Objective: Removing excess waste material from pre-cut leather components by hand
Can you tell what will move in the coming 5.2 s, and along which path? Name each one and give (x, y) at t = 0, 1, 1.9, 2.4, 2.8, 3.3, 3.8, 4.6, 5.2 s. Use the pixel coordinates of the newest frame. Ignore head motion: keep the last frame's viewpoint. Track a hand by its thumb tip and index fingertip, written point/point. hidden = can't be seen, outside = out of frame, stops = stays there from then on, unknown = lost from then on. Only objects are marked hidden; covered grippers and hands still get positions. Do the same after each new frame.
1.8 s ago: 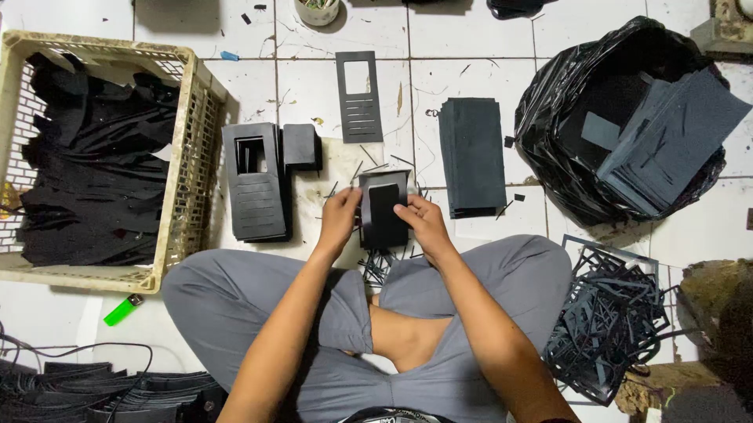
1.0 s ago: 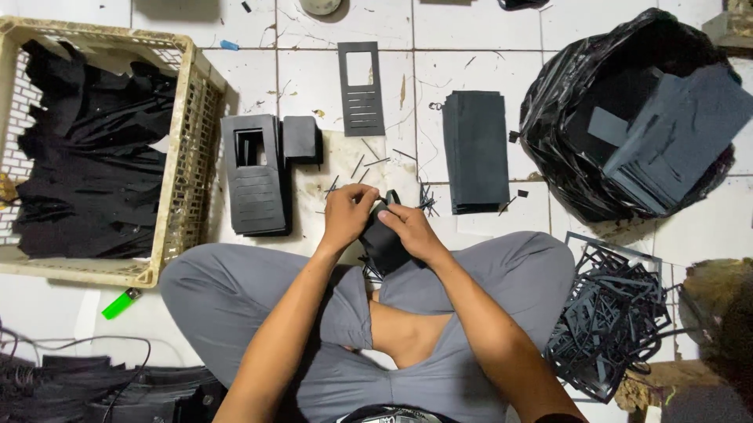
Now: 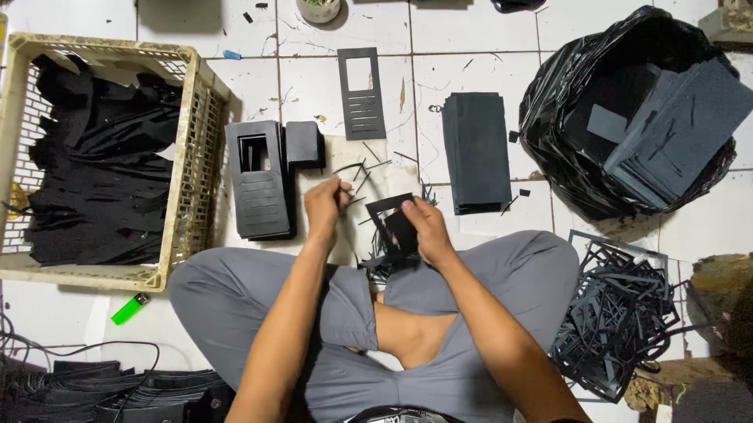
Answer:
black leather panel with window and card slots: (395, 226) (353, 204) (388, 244) (393, 258) (384, 232) (376, 202) (358, 190) (474, 232) (504, 262)
small black leather rectangle cutout: hidden (321, 169) (387, 194) (332, 148) (309, 136) stops
thin black leather border offcut: (352, 169) (414, 218) hidden hidden hidden hidden (438, 244) outside (684, 394)
left hand: (335, 179)/(351, 188) (327, 175)/(341, 183) (386, 199)/(389, 214) (372, 205)/(382, 214) (360, 193)/(383, 200) (385, 207)/(380, 207) (357, 184)/(359, 188) (464, 252)/(461, 241) (498, 285)/(491, 282)
right hand: (405, 202)/(398, 210) (384, 246)/(395, 264) (390, 201)/(419, 168) (334, 153)/(338, 145) (402, 189)/(411, 182) (396, 238)/(390, 224) (396, 271)/(383, 246) outside (621, 344)/(620, 339)

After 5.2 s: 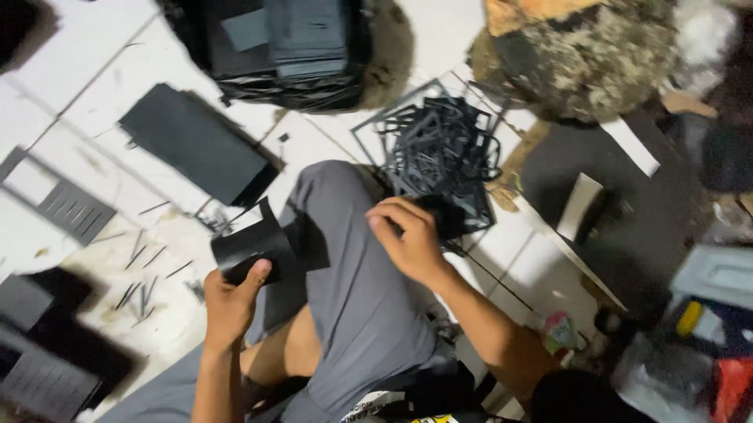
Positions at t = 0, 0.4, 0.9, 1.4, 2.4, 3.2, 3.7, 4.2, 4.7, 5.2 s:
black leather panel with window and card slots: (253, 243) (166, 277) (146, 300) (145, 300) (130, 291) (135, 299) (128, 298) (132, 302) (137, 302) (139, 303)
left hand: (264, 266)/(264, 266) (184, 300)/(186, 291) (123, 302)/(135, 293) (107, 309)/(123, 307) (129, 293)/(135, 290) (105, 297)/(123, 299) (108, 301)/(130, 302) (123, 297)/(134, 301) stops
right hand: (374, 221)/(370, 218) (167, 264)/(167, 253) (137, 282)/(117, 251) (137, 261)/(135, 272) (143, 292)/(148, 285) (140, 287)/(142, 288) (127, 291)/(129, 287) (134, 310)/(121, 286) (131, 314)/(118, 287) (127, 304)/(117, 279)

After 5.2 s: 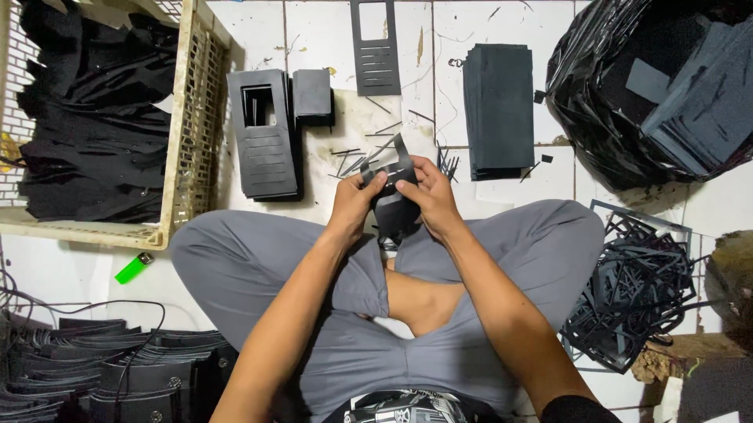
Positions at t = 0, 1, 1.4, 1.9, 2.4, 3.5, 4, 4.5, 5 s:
black leather panel with window and card slots: (392, 188) (386, 184) (386, 186) (404, 181) (405, 185) (407, 180) (397, 177) stops
right hand: (395, 184)/(401, 159) (393, 191)/(400, 157) (396, 191)/(403, 156) (403, 183)/(414, 150) (402, 178)/(407, 176) (403, 185)/(402, 181) (417, 172)/(409, 169) (410, 178)/(407, 182) (409, 175)/(410, 180)

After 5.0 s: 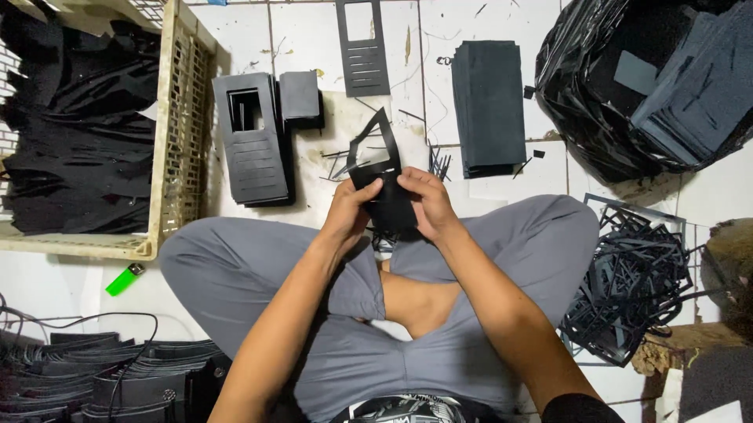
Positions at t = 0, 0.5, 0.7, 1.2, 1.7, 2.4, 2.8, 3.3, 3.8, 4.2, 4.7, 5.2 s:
black leather panel with window and card slots: (382, 180) (378, 179) (377, 179) (378, 182) (373, 177) (373, 179) (373, 182) (380, 174) (374, 170) (374, 168) (374, 168) (376, 161)
right hand: (400, 177)/(401, 182) (387, 186)/(387, 183) (384, 187)/(383, 182) (384, 184)/(385, 185) (384, 186)/(386, 187) (381, 190)/(382, 190) (382, 188)/(381, 187) (392, 179)/(389, 175) (387, 184)/(385, 181) (383, 182)/(384, 181) (383, 190)/(383, 184) (390, 180)/(388, 175)

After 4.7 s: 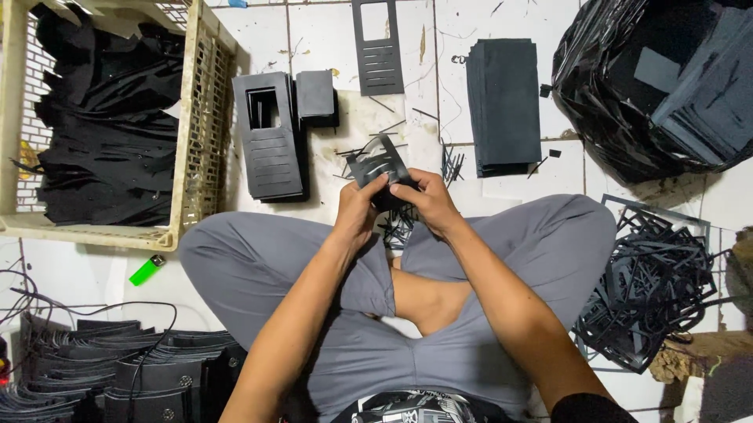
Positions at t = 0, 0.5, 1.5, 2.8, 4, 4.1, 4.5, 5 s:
black leather panel with window and card slots: (381, 168) (383, 161) (381, 157) (372, 159) (371, 162) (373, 160) (386, 165) (395, 182)
right hand: (389, 190)/(389, 184) (397, 180)/(394, 175) (399, 175)/(398, 173) (388, 185)/(391, 187) (397, 178)/(397, 176) (397, 179)/(397, 174) (406, 186)/(403, 180) (406, 188)/(405, 174)

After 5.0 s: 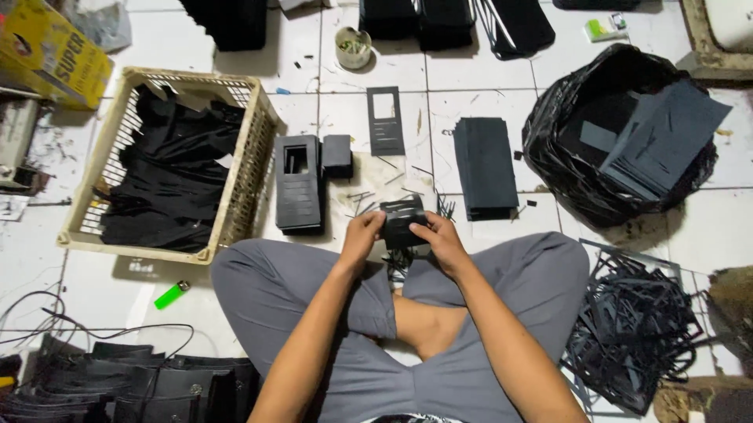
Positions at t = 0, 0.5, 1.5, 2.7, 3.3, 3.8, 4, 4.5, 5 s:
black leather panel with window and card slots: (402, 223) (394, 219) (397, 220) (397, 210) (399, 206) (391, 204) (391, 204) (393, 202) (393, 212)
left hand: (384, 216)/(387, 220) (375, 209)/(379, 209) (389, 209)/(386, 207) (379, 198)/(383, 191) (388, 205)/(388, 197) (386, 207)/(384, 200) (385, 207)/(383, 199) (402, 219)/(390, 194) (387, 214)/(386, 195)
right hand: (412, 226)/(411, 216) (404, 234)/(401, 221) (404, 221)/(399, 208) (415, 206)/(407, 204) (407, 212)/(409, 206) (397, 213)/(394, 206) (397, 211)/(396, 209) (402, 207)/(401, 206) (397, 212)/(399, 208)

